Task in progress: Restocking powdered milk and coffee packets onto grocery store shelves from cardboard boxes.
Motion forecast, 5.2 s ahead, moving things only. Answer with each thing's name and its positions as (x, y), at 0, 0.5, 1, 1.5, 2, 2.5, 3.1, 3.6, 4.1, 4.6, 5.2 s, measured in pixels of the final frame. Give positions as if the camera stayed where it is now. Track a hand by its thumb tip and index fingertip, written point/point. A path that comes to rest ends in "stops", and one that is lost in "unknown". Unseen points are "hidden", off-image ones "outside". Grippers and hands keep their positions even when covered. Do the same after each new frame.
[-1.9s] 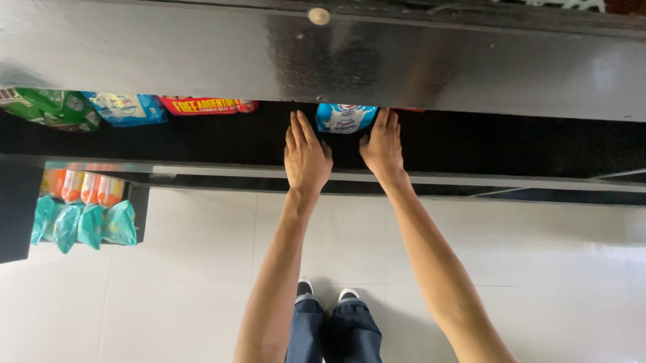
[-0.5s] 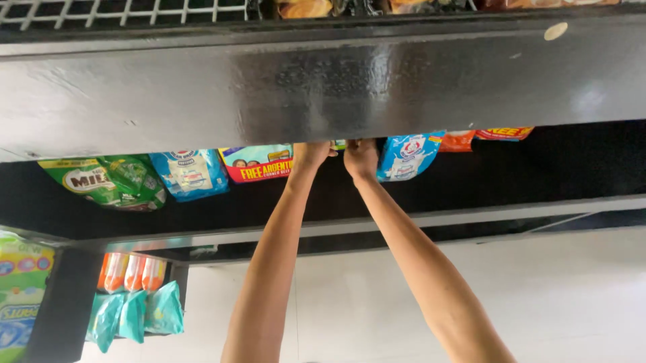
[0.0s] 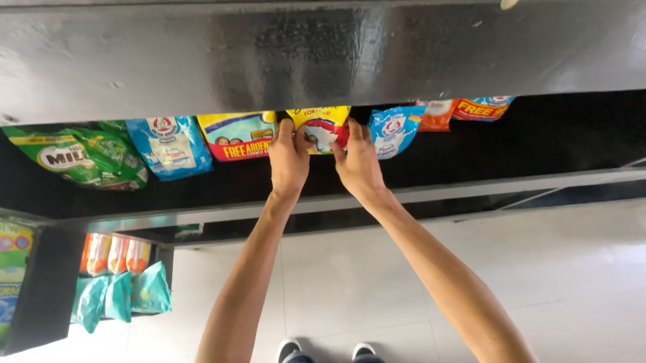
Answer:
small yellow Birch Tree milk pouch: (320, 129) (330, 135) (326, 139) (335, 144) (332, 142) (323, 139) stops
large yellow Birch Tree pack with attached can: (239, 136) (239, 136) (239, 136) (239, 136) (239, 136) (239, 136) (240, 153) (240, 152) (232, 149) (233, 151) (225, 148)
left hand: (303, 127)/(298, 134) (314, 132)/(300, 119) (314, 143)/(302, 143) (316, 163)/(307, 144) (311, 171)/(306, 156) (229, 148)/(217, 139) (209, 140)/(203, 136) (205, 115)/(196, 106) (178, 124)/(175, 104) (184, 124)/(178, 108) (165, 48)/(154, 30)
right hand: (334, 145)/(348, 115) (343, 154)/(353, 143) (345, 161)/(347, 160) (345, 163)/(352, 160) (349, 165)/(353, 162) (280, 167)/(288, 155) (263, 139)/(263, 137) (268, 127)/(277, 134) (278, 121)/(273, 112) (272, 116)/(274, 114) (255, 47)/(264, 25)

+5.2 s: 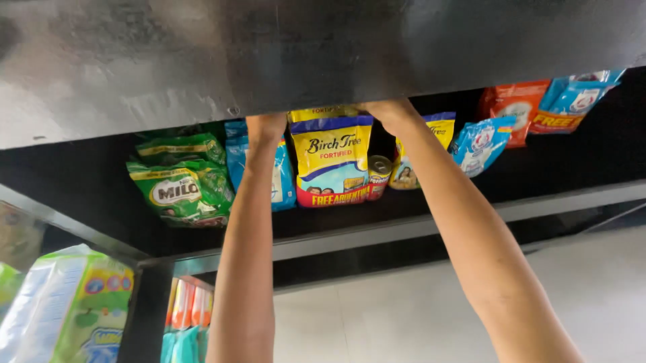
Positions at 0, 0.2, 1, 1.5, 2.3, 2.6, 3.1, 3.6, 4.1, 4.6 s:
left hand: (283, 81)/(275, 66) (298, 92)/(288, 75) (316, 203)/(322, 194) (525, 307)/(522, 288) (631, 180)/(625, 169) (549, 181)/(540, 186) (520, 173)/(513, 176) (497, 209)/(490, 209) (492, 211)/(485, 210) (502, 214)/(495, 211)
right hand: (361, 73)/(365, 56) (357, 101)/(361, 86) (413, 164)/(409, 159) outside/(631, 306) outside (617, 168)/(613, 165) (589, 161)/(586, 162) (617, 186)/(616, 188) (587, 162)/(589, 166) (594, 155)/(618, 135)

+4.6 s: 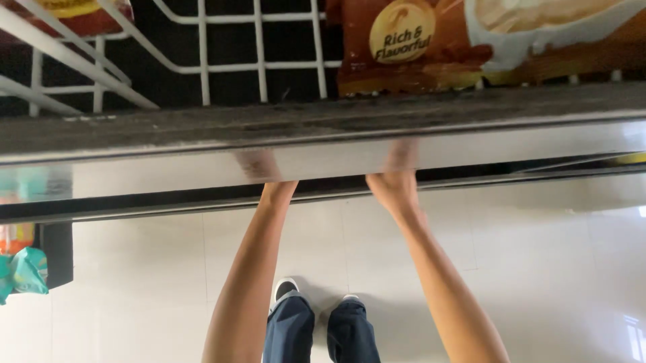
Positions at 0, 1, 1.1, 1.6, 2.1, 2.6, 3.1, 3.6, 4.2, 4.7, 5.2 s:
left hand: (250, 210)/(249, 205) (285, 155)/(285, 148) (277, 153)/(280, 151) (284, 145)/(279, 147) (271, 150)/(271, 148) (289, 148)/(289, 145) (301, 146)/(299, 145) (316, 144)/(313, 144) (293, 232)/(287, 201) outside outside
right hand: (368, 154)/(406, 131) (339, 153)/(339, 155) (359, 148)/(360, 152) (334, 144)/(334, 146) (341, 144)/(343, 150) (351, 147)/(355, 141) (318, 155)/(323, 156) (314, 155)/(318, 151) (342, 208)/(333, 198) outside outside

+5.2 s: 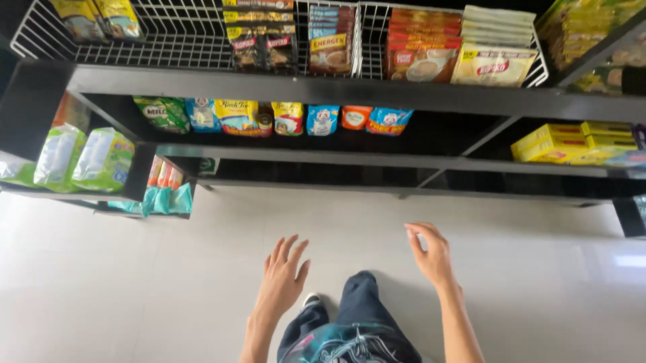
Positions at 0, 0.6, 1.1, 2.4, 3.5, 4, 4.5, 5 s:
orange milk powder pouch: (354, 117) (354, 117) (354, 117) hidden (349, 103) (345, 116) stops
left hand: (308, 263)/(305, 242) (274, 280)/(275, 261) (302, 209)/(302, 198) (298, 132)/(298, 118) (344, 122)/(347, 109) (358, 145)/(363, 137) (365, 147)/(372, 136) (258, 153)/(261, 151)
right hand: (410, 231)/(409, 224) (400, 273)/(400, 262) (344, 201)/(344, 190) (313, 130)/(315, 123) (350, 117)/(353, 109) (367, 145)/(369, 136) (379, 133)/(389, 120) (267, 150)/(263, 146)

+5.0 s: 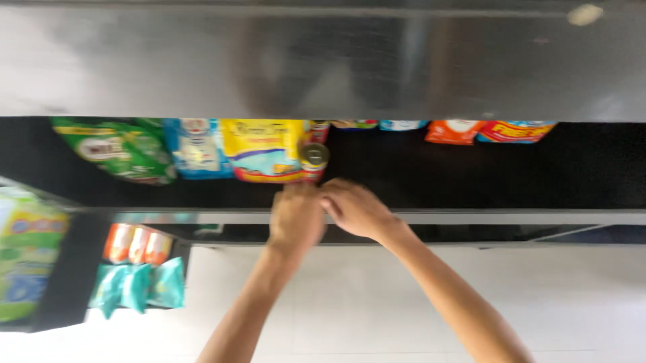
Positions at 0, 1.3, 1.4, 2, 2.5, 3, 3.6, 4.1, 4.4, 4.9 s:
left hand: (315, 208)/(320, 204) outside outside outside unknown
right hand: (333, 202)/(327, 195) outside outside unknown

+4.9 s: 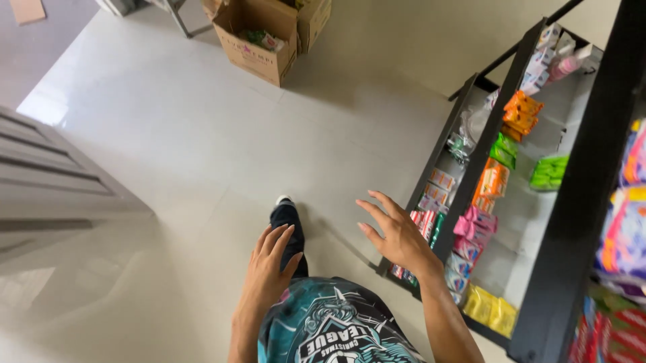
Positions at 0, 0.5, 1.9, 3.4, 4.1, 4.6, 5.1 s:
left hand: (299, 254)/(291, 225) (310, 62)/(314, 37) outside outside/(297, 5) outside outside outside/(352, 4)
right hand: (361, 226)/(359, 200) (371, 85)/(376, 71) outside outside outside outside outside

